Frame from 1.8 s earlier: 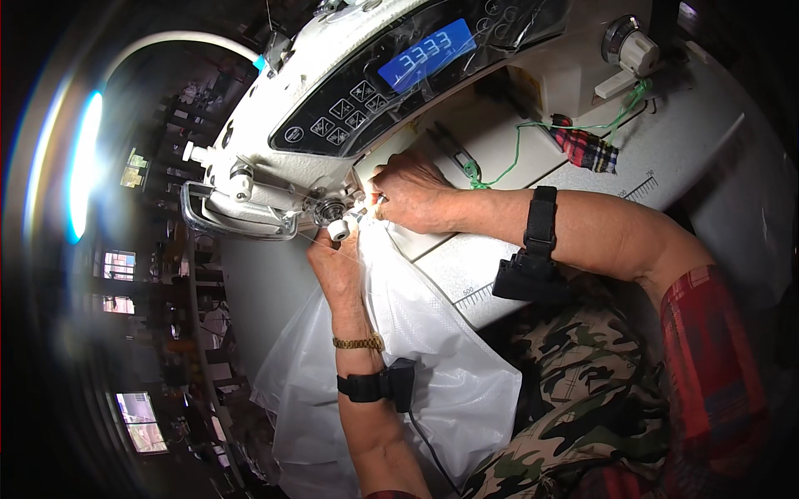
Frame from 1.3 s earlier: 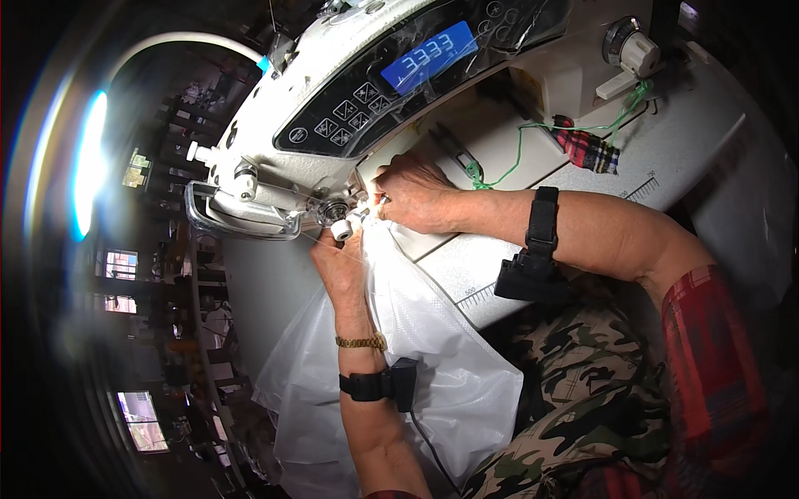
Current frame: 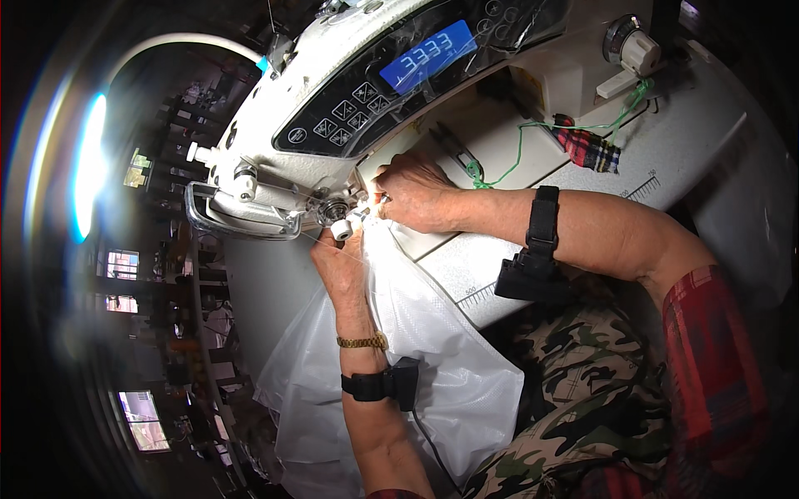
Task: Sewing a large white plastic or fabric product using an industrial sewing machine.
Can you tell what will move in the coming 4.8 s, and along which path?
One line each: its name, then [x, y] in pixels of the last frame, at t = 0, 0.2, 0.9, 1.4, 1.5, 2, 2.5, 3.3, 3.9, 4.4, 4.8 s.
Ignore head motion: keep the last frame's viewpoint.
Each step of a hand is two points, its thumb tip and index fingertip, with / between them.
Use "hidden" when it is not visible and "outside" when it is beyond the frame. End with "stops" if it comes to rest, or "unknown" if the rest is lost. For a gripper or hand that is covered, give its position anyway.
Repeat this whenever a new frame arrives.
large white plastic fabric sheet: [408, 356] [408, 355] [406, 348] [395, 355] [395, 355] [395, 355] [395, 355] [393, 354] [397, 352] [391, 360] [364, 414]
left hand: [357, 223]/[353, 220] [359, 222]/[355, 220] [365, 215]/[364, 224] [335, 228]/[355, 222] [341, 231]/[354, 227] [328, 220]/[336, 225] [349, 216]/[348, 221] [339, 219]/[343, 216] [340, 217]/[342, 217] [338, 217]/[342, 217] [357, 218]/[365, 221]
right hand: [386, 216]/[387, 202] [387, 213]/[389, 200] [383, 211]/[391, 194] [400, 234]/[407, 228] [398, 241]/[408, 240] [388, 234]/[396, 234] [382, 232]/[393, 237] [367, 212]/[374, 215] [362, 217]/[368, 221] [399, 199]/[398, 201] [442, 222]/[437, 223]

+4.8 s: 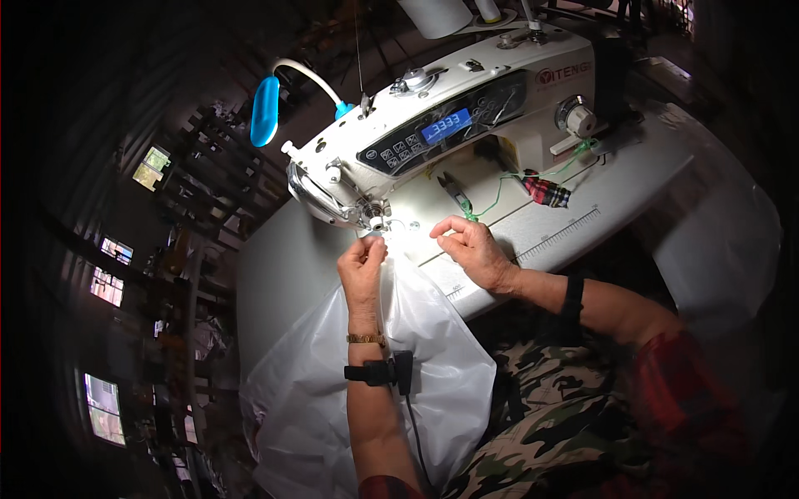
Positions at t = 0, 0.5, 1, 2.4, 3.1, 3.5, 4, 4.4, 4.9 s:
large white plastic fabric sheet: [393, 349] [393, 349] [393, 349] [340, 363] [339, 368] [364, 396] [370, 406] [356, 418] [348, 426]
left hand: [374, 236]/[379, 240] [402, 246]/[389, 255] [398, 251]/[388, 252] [402, 271]/[391, 256] [402, 260]/[391, 247] [452, 358]/[439, 349] [503, 422]/[476, 412] [455, 463]/[451, 467] [460, 460]/[457, 462]
right hand: [439, 241]/[435, 243] [435, 236]/[431, 240] [436, 238]/[432, 241] [435, 231]/[431, 229] [426, 229]/[424, 227] [478, 305]/[473, 297] [505, 385]/[498, 372] [442, 421]/[426, 415] [460, 378]/[449, 373]

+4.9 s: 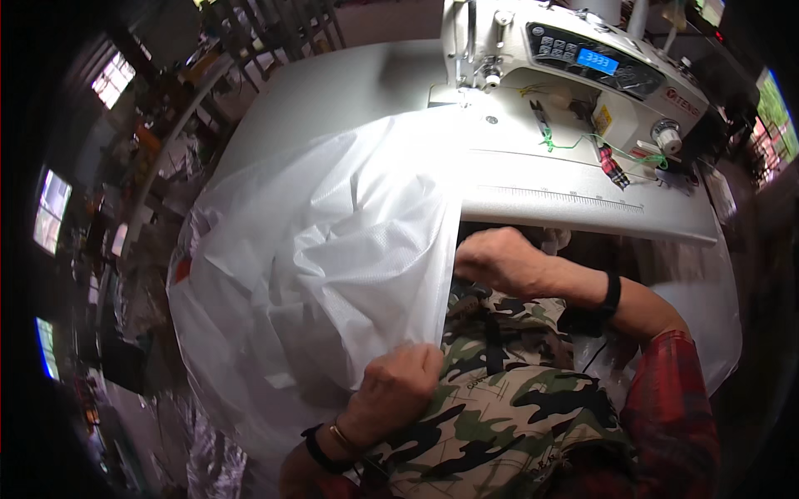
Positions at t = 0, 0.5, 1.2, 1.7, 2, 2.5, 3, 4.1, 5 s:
left hand: [424, 367]/[422, 369] [432, 353]/[420, 333] [448, 333]/[436, 320] [459, 320]/[461, 302] [451, 292]/[446, 285] [459, 291]/[449, 294] [450, 288]/[445, 291] [444, 285]/[442, 286] [444, 284]/[441, 283]
right hand: [463, 278]/[454, 267] [454, 291]/[434, 279] [470, 326]/[459, 314] [458, 290]/[461, 290] [462, 293]/[450, 293] [464, 301]/[460, 301] [461, 312]/[452, 300] [459, 289]/[483, 280] [456, 266]/[478, 252]

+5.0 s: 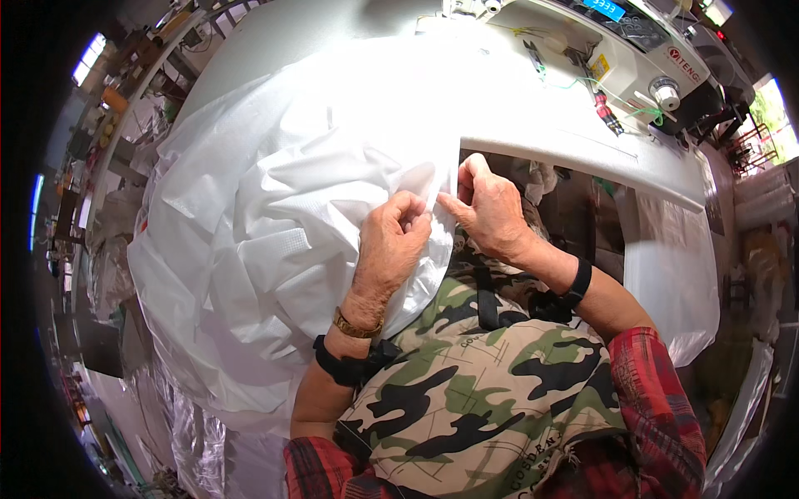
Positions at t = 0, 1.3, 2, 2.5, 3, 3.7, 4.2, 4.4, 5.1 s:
large white plastic fabric sheet: [285, 215] [310, 194] [295, 145] [275, 182] [273, 180] [273, 180] [287, 167] [292, 155] [319, 122]
left hand: [427, 217]/[423, 217] [433, 211]/[431, 217] [388, 187]/[383, 191] [396, 217]/[394, 213] [385, 211]/[387, 181] [380, 189]/[381, 172] [407, 213]/[411, 190] [430, 214]/[437, 195] [423, 173]/[429, 167]
right hand: [440, 198]/[464, 184] [443, 237]/[454, 230] [325, 237]/[319, 231] [444, 125]/[442, 116] [440, 103]/[432, 96] [432, 99]/[439, 95] [436, 75]/[446, 58] [442, 84]/[457, 72] [438, 80]/[451, 70]

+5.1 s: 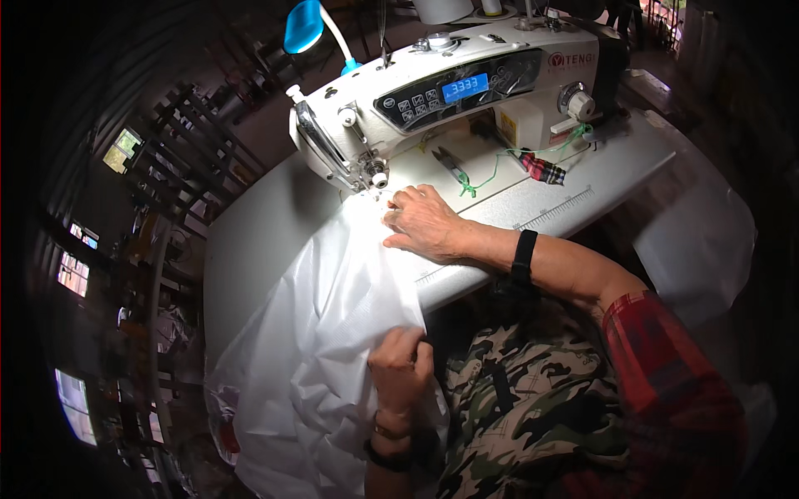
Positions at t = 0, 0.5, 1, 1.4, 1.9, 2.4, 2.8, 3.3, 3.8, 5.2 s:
large white plastic fabric sheet: [322, 343] [317, 334] [325, 360] [328, 376] [332, 386] [340, 391] [339, 386] [337, 389] [338, 390] [304, 356]
left hand: [420, 342]/[422, 334] [388, 255]/[385, 258] [390, 294]/[382, 278] [446, 388]/[433, 378] [448, 409]/[444, 408] [449, 393]/[446, 386] [445, 390]/[443, 384] [450, 391]/[454, 390] [440, 394]/[441, 396] [345, 404]/[345, 400]
right hand: [387, 245]/[393, 223] [388, 235]/[389, 225] [392, 222]/[386, 214] [475, 381]/[468, 373] [502, 400]/[498, 395] [498, 399]/[498, 386] [482, 409]/[483, 402] [475, 430]/[476, 423] [506, 398]/[494, 386] [370, 365]/[362, 352]

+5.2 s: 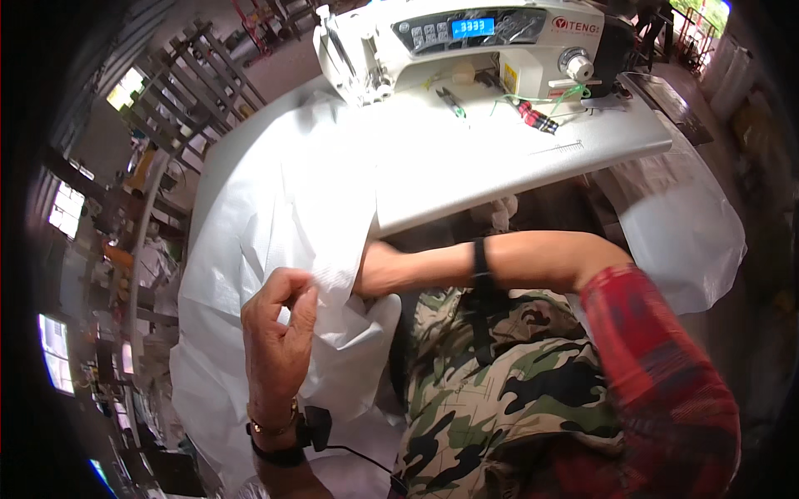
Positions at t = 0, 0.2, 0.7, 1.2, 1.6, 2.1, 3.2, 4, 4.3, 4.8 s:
large white plastic fabric sheet: [281, 256] [264, 263] [279, 296] [279, 313] [278, 319] [280, 318] [285, 262] [281, 232] [277, 232] [274, 227]
left hand: [312, 291]/[313, 288] [331, 298]/[331, 304] [381, 328]/[381, 324] [374, 331]/[368, 310] [384, 312]/[378, 303] [373, 320]/[368, 300] [416, 322]/[416, 309] [403, 232]/[394, 240] [387, 188]/[381, 197] [371, 170]/[367, 156]
right hand: [345, 285]/[339, 272] [328, 334]/[321, 325] [397, 258]/[401, 245] [398, 271]/[377, 265] [397, 271]/[386, 265] [384, 240]/[380, 232] [381, 186]/[378, 160] [386, 183]/[387, 163] [389, 170]/[383, 159] [391, 165]/[381, 157]

